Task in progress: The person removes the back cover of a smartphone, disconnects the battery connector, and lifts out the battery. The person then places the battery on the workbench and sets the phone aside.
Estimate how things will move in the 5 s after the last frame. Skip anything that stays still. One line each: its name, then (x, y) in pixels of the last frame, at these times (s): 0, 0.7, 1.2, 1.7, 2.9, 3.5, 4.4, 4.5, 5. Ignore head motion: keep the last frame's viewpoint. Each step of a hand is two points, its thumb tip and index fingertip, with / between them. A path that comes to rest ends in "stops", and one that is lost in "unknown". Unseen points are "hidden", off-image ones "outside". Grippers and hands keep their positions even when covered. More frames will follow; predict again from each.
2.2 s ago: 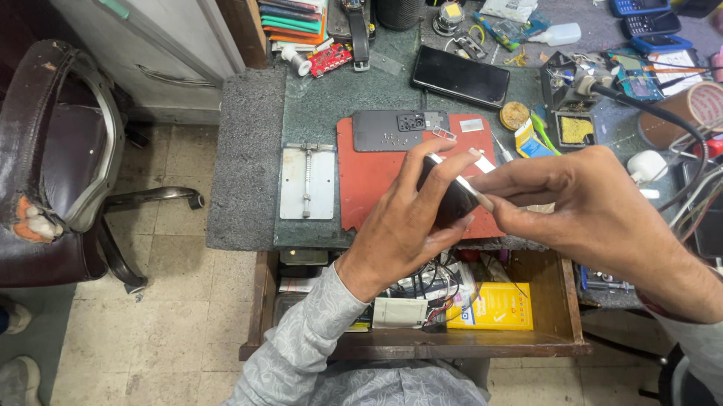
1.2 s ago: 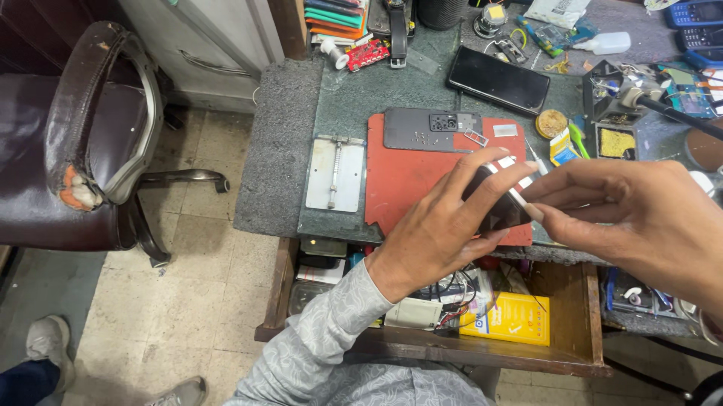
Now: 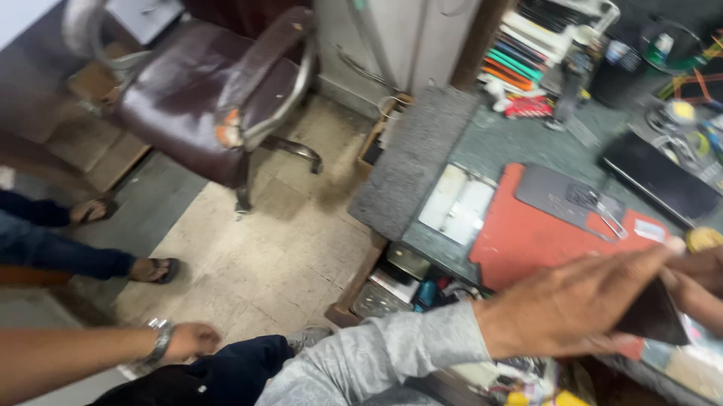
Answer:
smartphone body with battery: (653, 310) (607, 304) (561, 298) (551, 289) (566, 272) (559, 267) (561, 270) (561, 270) (568, 274)
gray phone midframe: hidden hidden (561, 298) (552, 287) (566, 270) (561, 266) (563, 269) (563, 269) (571, 273)
precision screwdriver with red cap: (688, 284) (688, 284) (688, 284) (688, 284) (688, 284) (699, 283) (643, 251) (644, 250) (648, 242)
left hand: (651, 362)/(648, 251) (557, 270)/(603, 246) (545, 299)/(597, 252) (525, 248)/(585, 263) (546, 233)/(598, 250) (548, 231)/(581, 222) (553, 237)/(571, 214) (555, 237)/(572, 215) (570, 246)/(578, 218)

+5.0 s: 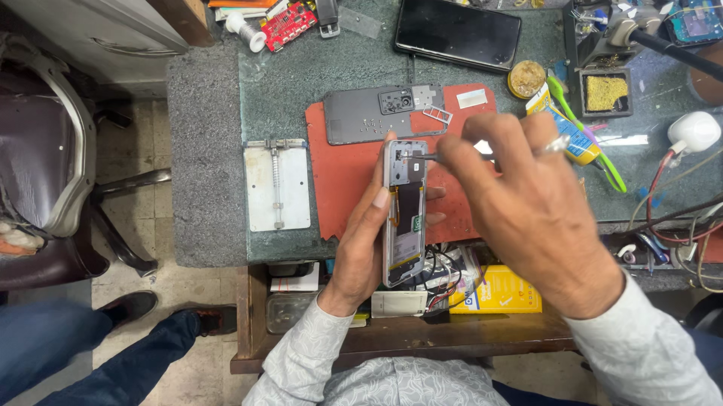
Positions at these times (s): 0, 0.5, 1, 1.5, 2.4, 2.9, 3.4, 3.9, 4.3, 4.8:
smartphone body with battery: (403, 212) (402, 212) (401, 214) (402, 215) (396, 214) (382, 213) (341, 212) (341, 215) stops
gray phone midframe: (406, 210) (405, 210) (404, 212) (404, 212) (398, 212) (383, 211) (341, 209) (341, 213) stops
precision screwdriver with red cap: (436, 158) (433, 157) (439, 153) (446, 153) (430, 155) (444, 137) (429, 121) hidden hidden hidden
left hand: (382, 191)/(392, 137) (382, 190)/(389, 139) (378, 191)/(386, 138) (378, 191)/(384, 136) (371, 191)/(382, 138) (345, 197)/(370, 145) (296, 206)/(316, 150) (296, 206)/(322, 150) (295, 208)/(332, 153) (293, 208)/(331, 155)
right hand: (460, 172)/(449, 145) (464, 169)/(455, 154) (450, 169)/(445, 139) (455, 171)/(442, 125) (455, 173)/(432, 138) (462, 154)/(453, 138) (423, 148)/(387, 111) (440, 147)/(403, 105) (415, 146)/(382, 110) (433, 135)/(398, 95)

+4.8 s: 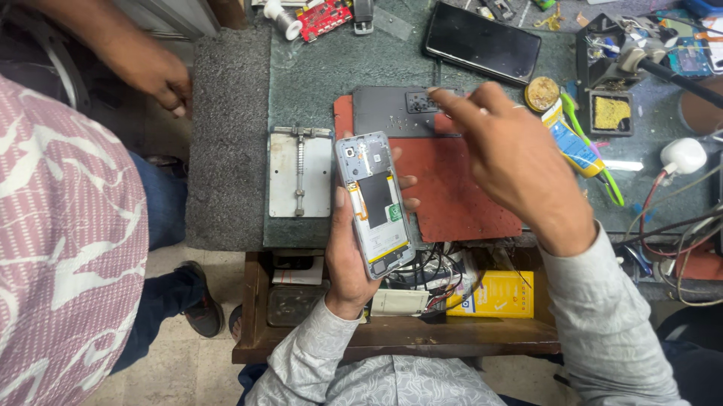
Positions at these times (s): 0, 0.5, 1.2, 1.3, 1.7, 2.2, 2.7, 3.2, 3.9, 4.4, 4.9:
smartphone body with battery: (375, 204) (383, 207) (393, 210) (393, 209) (399, 208) (402, 204) (402, 197) (406, 198) (410, 201) (400, 198) (402, 201)
gray phone midframe: (375, 202) (383, 205) (393, 208) (393, 207) (400, 206) (405, 202) (404, 196) (407, 197) (411, 200) (401, 196) (404, 199)
left hand: (335, 190)/(368, 145) (341, 190)/(385, 150) (346, 195)/(396, 155) (348, 195)/(396, 155) (380, 206)/(374, 146) (404, 212)/(359, 143) (427, 223)/(355, 140) (438, 228)/(355, 141) (441, 236)/(365, 143) (421, 222)/(362, 141) (424, 227)/(365, 141)
right hand: (470, 133)/(442, 92) (542, 164)/(556, 150) (424, 285)/(416, 263) (427, 282)/(421, 266) (432, 275)/(435, 260) (448, 273)/(444, 246) (452, 255)/(449, 230) (456, 252)/(455, 231) (452, 256)/(459, 244) (453, 255)/(445, 226) (447, 265)/(448, 231)

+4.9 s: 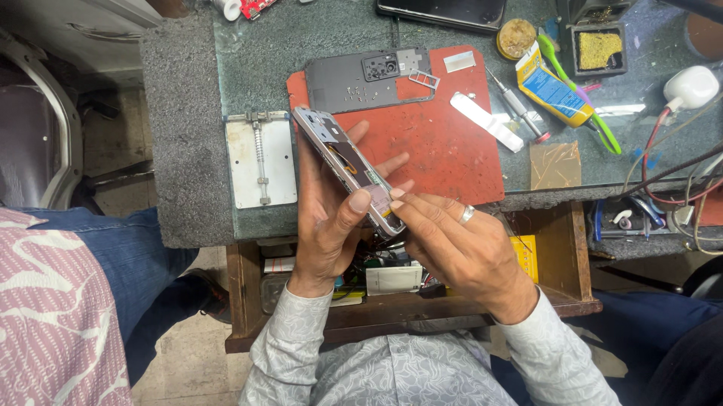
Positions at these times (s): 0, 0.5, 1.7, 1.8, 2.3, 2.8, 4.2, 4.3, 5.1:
smartphone body with battery: (348, 171) (353, 173) (369, 176) (377, 176) (368, 178) (363, 184) (366, 178) (365, 178) (360, 185)
gray phone midframe: (350, 169) (358, 171) (381, 163) (388, 165) (387, 173) (390, 169) (402, 149) (408, 144) (525, 143)
left hand: (362, 197)/(307, 113) (365, 203)/(318, 110) (407, 216)/(321, 104) (415, 223)/(335, 105) (398, 226)/(385, 143) (380, 184)/(382, 141) (377, 180)/(378, 138) (376, 181)/(379, 139) (372, 186)/(370, 132)
right hand: (410, 234)/(400, 198) (417, 225)/(410, 197) (421, 217)/(432, 149) (405, 207)/(422, 122) (383, 193)/(394, 116) (376, 178)/(391, 114) (393, 166)/(379, 114) (405, 159)/(403, 99) (568, 119)/(564, 106)

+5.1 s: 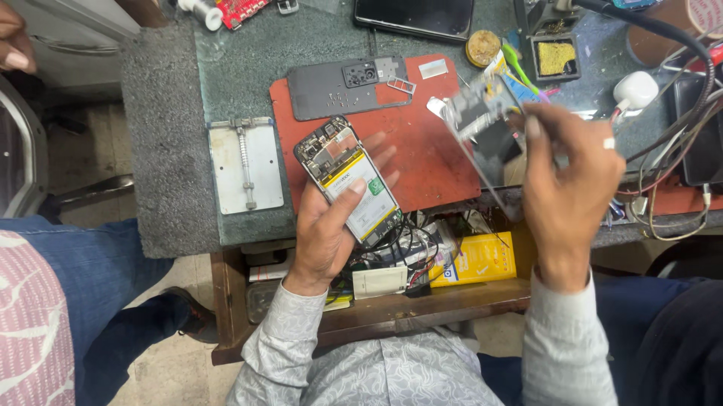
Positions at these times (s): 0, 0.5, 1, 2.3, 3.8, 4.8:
smartphone body with battery: (348, 184) (349, 182) (345, 179) (386, 154) (378, 150) (375, 149)
gray phone midframe: (497, 141) outside (327, 23) stops
left hand: (359, 184)/(355, 133) (360, 183)/(361, 139) (354, 181)/(355, 135) (350, 126)/(389, 87) (355, 151)/(359, 87) (363, 152)/(355, 92)
right hand: (534, 116)/(530, 105) outside unknown

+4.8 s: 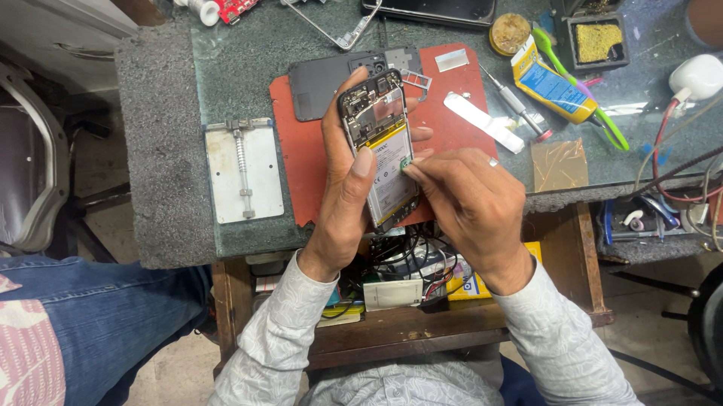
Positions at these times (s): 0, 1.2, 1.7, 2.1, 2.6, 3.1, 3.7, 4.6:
left hand: (362, 157)/(356, 84) (401, 173)/(352, 82) (388, 178)/(349, 80) (388, 176)/(349, 82) (397, 170)/(350, 86) (399, 165)/(341, 88) (389, 169)/(337, 89) (390, 155)/(319, 75)
right hand: (414, 174)/(420, 167) (412, 176)/(425, 168) (415, 179)/(418, 162) (418, 182)/(417, 162) (412, 176)/(423, 168) (421, 170)/(437, 164) (406, 174)/(422, 170) (423, 164)/(429, 167)

